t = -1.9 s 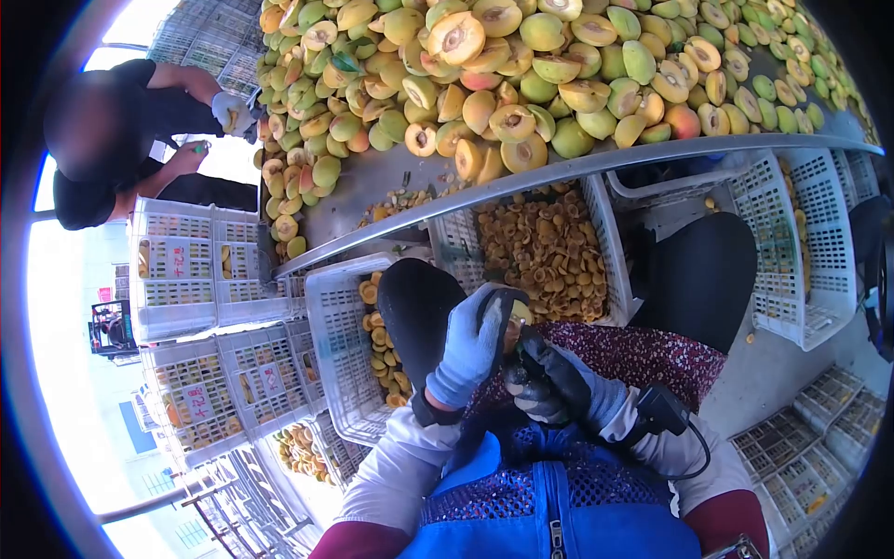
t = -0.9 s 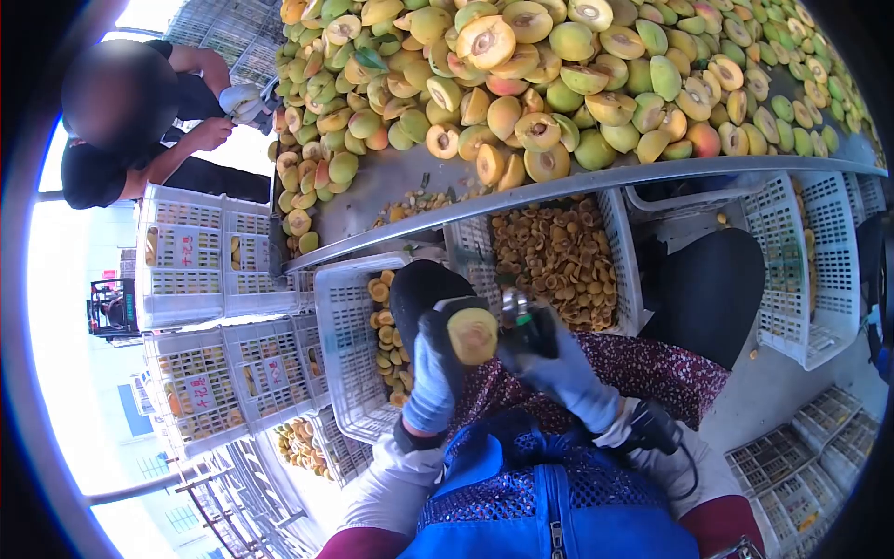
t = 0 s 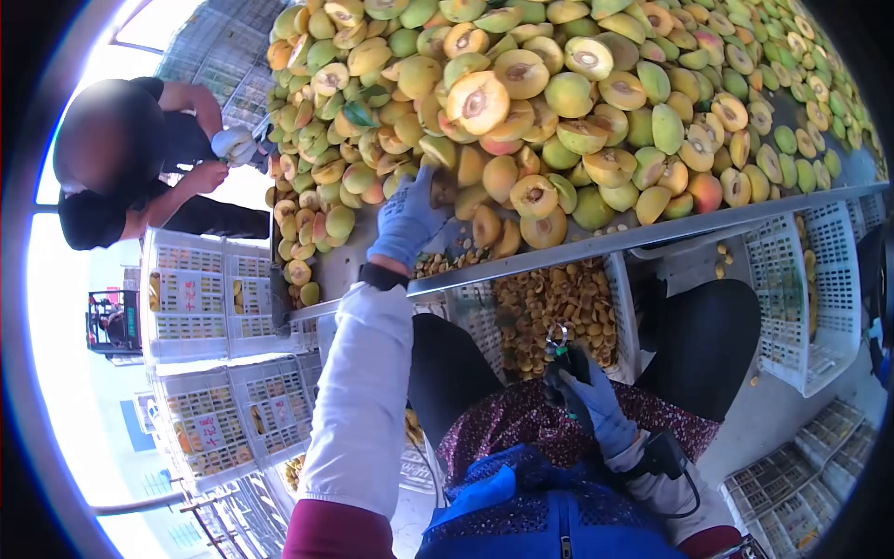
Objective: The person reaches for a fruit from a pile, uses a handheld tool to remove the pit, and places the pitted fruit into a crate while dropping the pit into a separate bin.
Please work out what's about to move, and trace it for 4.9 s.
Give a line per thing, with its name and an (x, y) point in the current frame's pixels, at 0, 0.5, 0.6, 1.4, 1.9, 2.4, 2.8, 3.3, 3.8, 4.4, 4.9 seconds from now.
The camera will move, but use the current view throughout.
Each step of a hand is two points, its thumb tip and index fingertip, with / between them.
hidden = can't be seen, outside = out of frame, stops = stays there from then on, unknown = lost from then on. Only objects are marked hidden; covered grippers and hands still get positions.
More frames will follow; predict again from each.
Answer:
green-handled pitting tool: (562, 352) (551, 356) (561, 343) (510, 409) (506, 408) (507, 423) (508, 437) (510, 456) (528, 453) (528, 385) (509, 332)
yellow peach half: (443, 189) (438, 214) (434, 246) (496, 399) (490, 413) (490, 404) (489, 423) (514, 435) (416, 407) hidden hidden
yellow-green peach half: hidden (464, 209) (464, 209) (464, 209) (464, 209) (464, 209) (464, 209) (464, 209) (464, 209) (465, 207) (459, 305)
peach pit: hidden hidden hidden hidden hidden hidden hidden hidden (519, 430) (517, 368) (503, 311)
left hand: (448, 205)/(427, 173) (451, 222)/(433, 211) (431, 245)/(433, 239) (475, 386)/(490, 362) (477, 400)/(490, 377) (469, 391)/(476, 366) (467, 409)/(473, 380) (492, 415)/(523, 394) (421, 387)/(410, 370) (474, 220)/(450, 181) (472, 321)/(451, 288)
right hand: (558, 371)/(553, 350) (559, 367)/(549, 348) (565, 366)/(560, 340) (506, 429)/(506, 409) (505, 430)/(500, 405) (514, 404)/(504, 396) (498, 431)/(491, 408) (521, 440)/(512, 481) (539, 440)/(532, 486) (541, 373)/(525, 415) (524, 329)/(503, 348)

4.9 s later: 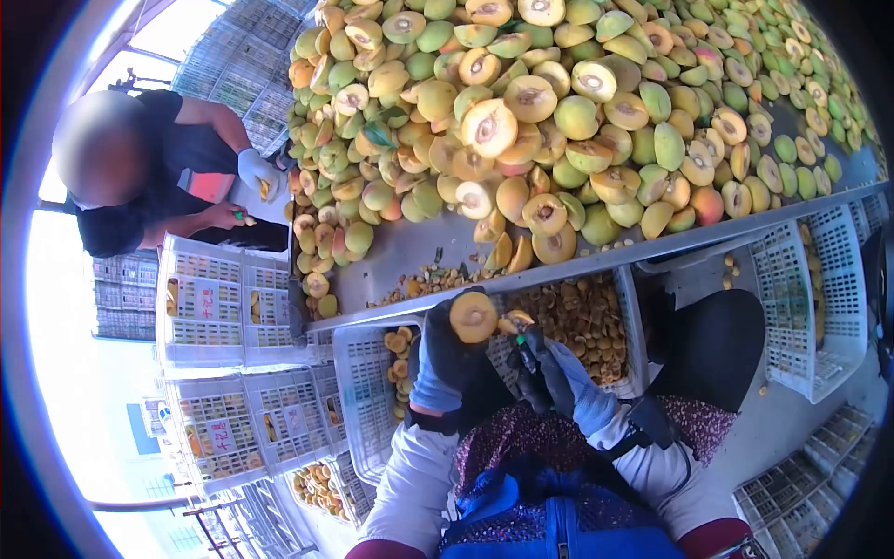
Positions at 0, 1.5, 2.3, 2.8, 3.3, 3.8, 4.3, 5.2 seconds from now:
green-handled pitting tool: (521, 341) (517, 424) (527, 431) (531, 438) (535, 445) (543, 428) (560, 380) (527, 412)
yellow-green peach half: (474, 317) (498, 411) (517, 415) (531, 416) (537, 417) hidden hidden hidden
orange peach half: hidden (445, 262) (445, 262) (445, 262) (445, 262) (445, 262) (458, 260) (512, 396)
peach pit: hidden hidden hidden hidden hidden (534, 407) (555, 358) hidden
left hand: (487, 332)/(467, 300) (496, 414)/(494, 392) (510, 399)/(522, 389) (526, 401)/(530, 393) (529, 402)/(548, 398) (388, 373)/(368, 360) (480, 274)/(452, 239) (492, 384)/(497, 362)
right hand: (536, 338)/(516, 356) (511, 443)/(519, 411) (527, 440)/(521, 439) (530, 440)/(523, 444) (544, 428)/(543, 468) (554, 413)/(541, 451) (570, 370)/(547, 407) (520, 430)/(531, 409)

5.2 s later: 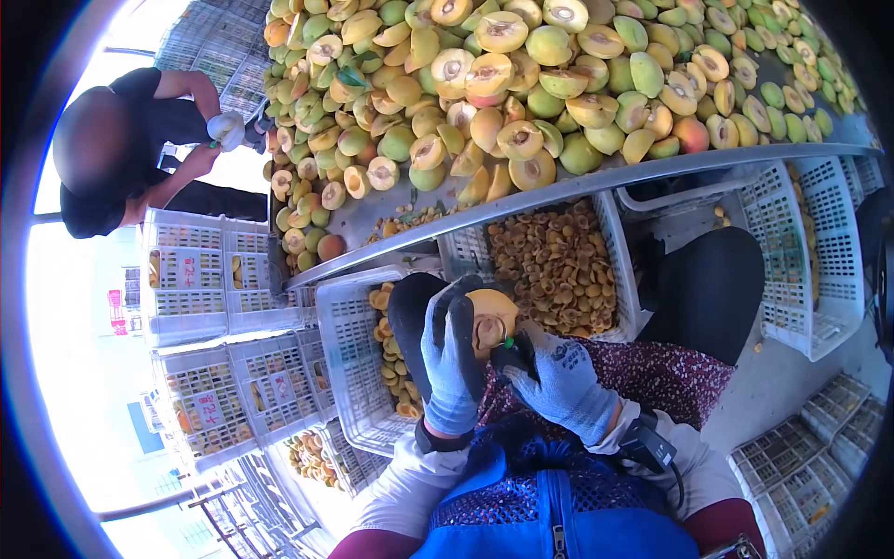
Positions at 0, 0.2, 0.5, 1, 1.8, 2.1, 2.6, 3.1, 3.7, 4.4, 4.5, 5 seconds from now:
green-handled pitting tool: (508, 342) (513, 349) (518, 354) (522, 368) (541, 373) (541, 351) (538, 312) (531, 308) (536, 298) (507, 327) (508, 332) (517, 369)
orange peach half: (490, 320) (494, 326) (502, 332) (519, 336) (515, 326) (368, 324) hidden hidden hidden hidden hidden hidden
yellow peach half: (383, 173) (383, 173) (383, 173) (383, 173) (383, 173) (383, 173) (383, 173) (383, 173) (384, 173) (488, 315) (490, 321) (506, 352)
peach pit: (489, 331) (493, 337) (501, 342) (513, 344) (532, 348) (533, 328) (533, 294) (525, 288) (533, 276) hidden hidden hidden
left hand: (466, 305)/(472, 284) (466, 315)/(472, 293) (480, 322)/(484, 301) (505, 324)/(504, 302) (522, 321)/(517, 304) (378, 325)/(369, 313) (387, 204)/(357, 184) (368, 192)/(343, 169) (387, 178)/(364, 171) (465, 294)/(486, 299) (468, 302)/(487, 301) (496, 335)/(500, 325)
right hand: (502, 363)/(514, 339) (507, 371)/(516, 342) (510, 374)/(514, 348) (528, 370)/(513, 372) (553, 348)/(551, 398) (555, 335)/(543, 379) (549, 302)/(529, 340) (542, 298)/(525, 335) (548, 285)/(523, 325) (505, 339)/(504, 322) (503, 352)/(509, 325) (511, 390)/(508, 366)

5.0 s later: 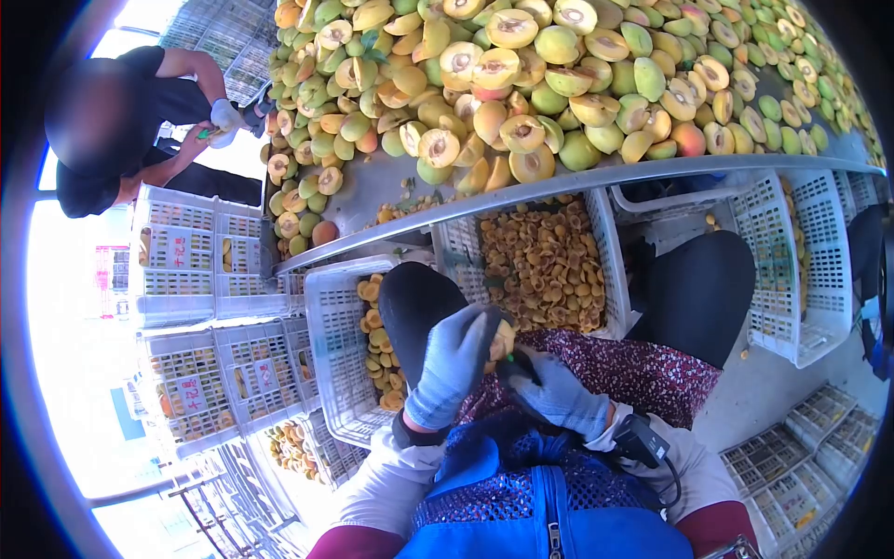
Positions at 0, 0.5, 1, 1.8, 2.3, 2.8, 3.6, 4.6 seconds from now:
green-handled pitting tool: (510, 358) (522, 367) (520, 322) (513, 298) (520, 335) (518, 352) (519, 371) (520, 385)
yellow peach half: (500, 340) (519, 335) hidden hidden hidden hidden hidden hidden
yellow-green peach half: (439, 147) (439, 147) (439, 147) (492, 272) (506, 304) (504, 327) (507, 337) (507, 347)
left hand: (491, 322)/(495, 313) (506, 319)/(534, 314) (395, 239)/(379, 232) (467, 266)/(494, 245) (486, 295)/(499, 260) (498, 313)/(506, 288) (510, 324)/(514, 309) (515, 336)/(517, 316)
right hand: (504, 379)/(500, 355) (533, 352)/(530, 400) (533, 309)/(519, 347) (511, 318)/(511, 300) (525, 354)/(509, 327) (517, 370)/(504, 341) (531, 382)/(506, 376) (530, 369)/(519, 400)

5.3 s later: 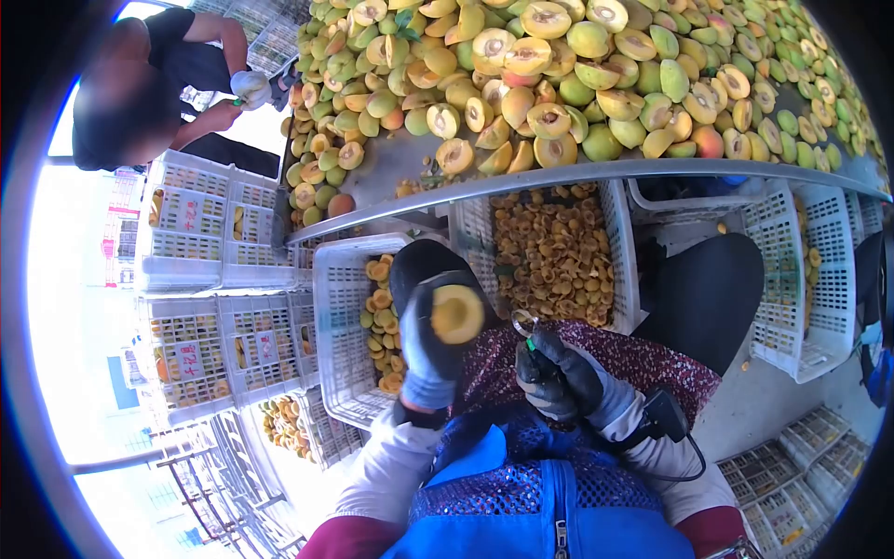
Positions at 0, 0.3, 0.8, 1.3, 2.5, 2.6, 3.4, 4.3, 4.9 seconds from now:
green-handled pitting tool: (531, 345) (550, 317) (571, 273) (532, 308) (553, 309) (547, 295) (543, 270) (556, 301) (538, 332)
yellow peach half: (454, 155) (454, 155) (463, 175) (517, 289) hidden hidden hidden hidden hidden
yellow-orange peach half: hidden hidden hidden (478, 114) (478, 114) (478, 114) (508, 250) (514, 302) (536, 303)
left hand: (417, 290)/(451, 277) (370, 278)/(365, 275) (470, 171)/(463, 156) (512, 269)/(522, 261) (369, 273)/(366, 269) (396, 223)/(387, 221) (497, 237)/(500, 230) (507, 287)/(509, 266) (526, 297)/(527, 278)
right hand: (545, 330)/(533, 378) (563, 305)/(543, 347) (585, 279)/(562, 283) (522, 323)/(532, 303) (562, 298)/(545, 330) (557, 285)/(541, 318) (542, 294)/(542, 267) (539, 327)/(552, 290) (533, 351)/(527, 327)

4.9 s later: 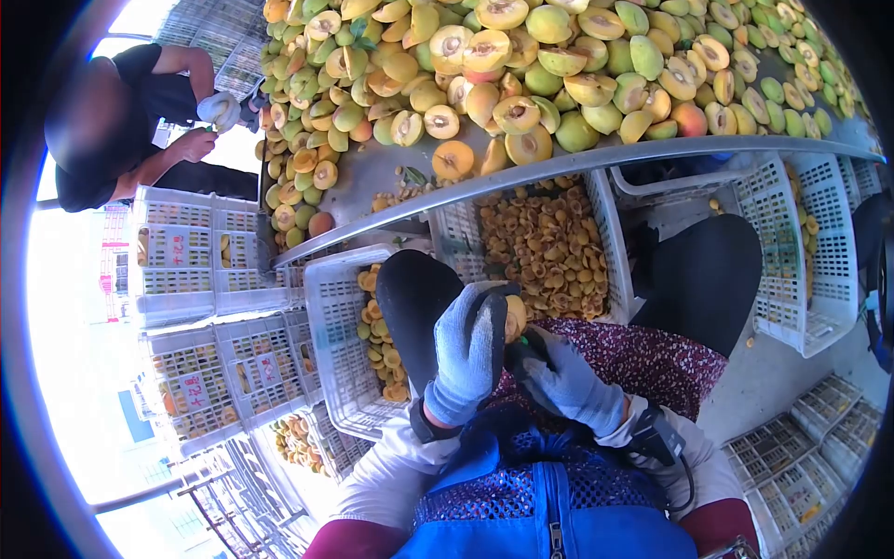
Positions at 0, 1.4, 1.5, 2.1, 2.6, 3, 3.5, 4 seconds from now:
green-handled pitting tool: (521, 341) (537, 371) (545, 332) (534, 294) (516, 298) (513, 333) (509, 353) (510, 356)
yellow-orange peach half: (511, 317) (532, 328) (481, 322) hidden hidden hidden hidden hidden
orange peach half: (453, 159) (453, 159) (453, 159) (470, 151) (492, 285) (500, 312) (504, 318) (502, 324)
peach pit: hidden (526, 345) (537, 310) hidden hidden hidden hidden hidden
left hand: (501, 310)/(501, 290) (524, 307)/(543, 304) (471, 309)/(473, 296) (473, 151)/(453, 138) (478, 267)/(484, 261) (488, 305)/(487, 285) (490, 302)/(501, 292) (492, 313)/(503, 298)
right hand: (517, 362)/(510, 337) (546, 344)/(540, 396) (559, 321)/(545, 362) (544, 291)/(522, 315) (523, 312)/(517, 287) (504, 353)/(505, 328) (519, 333)/(515, 371) (519, 339)/(519, 378)

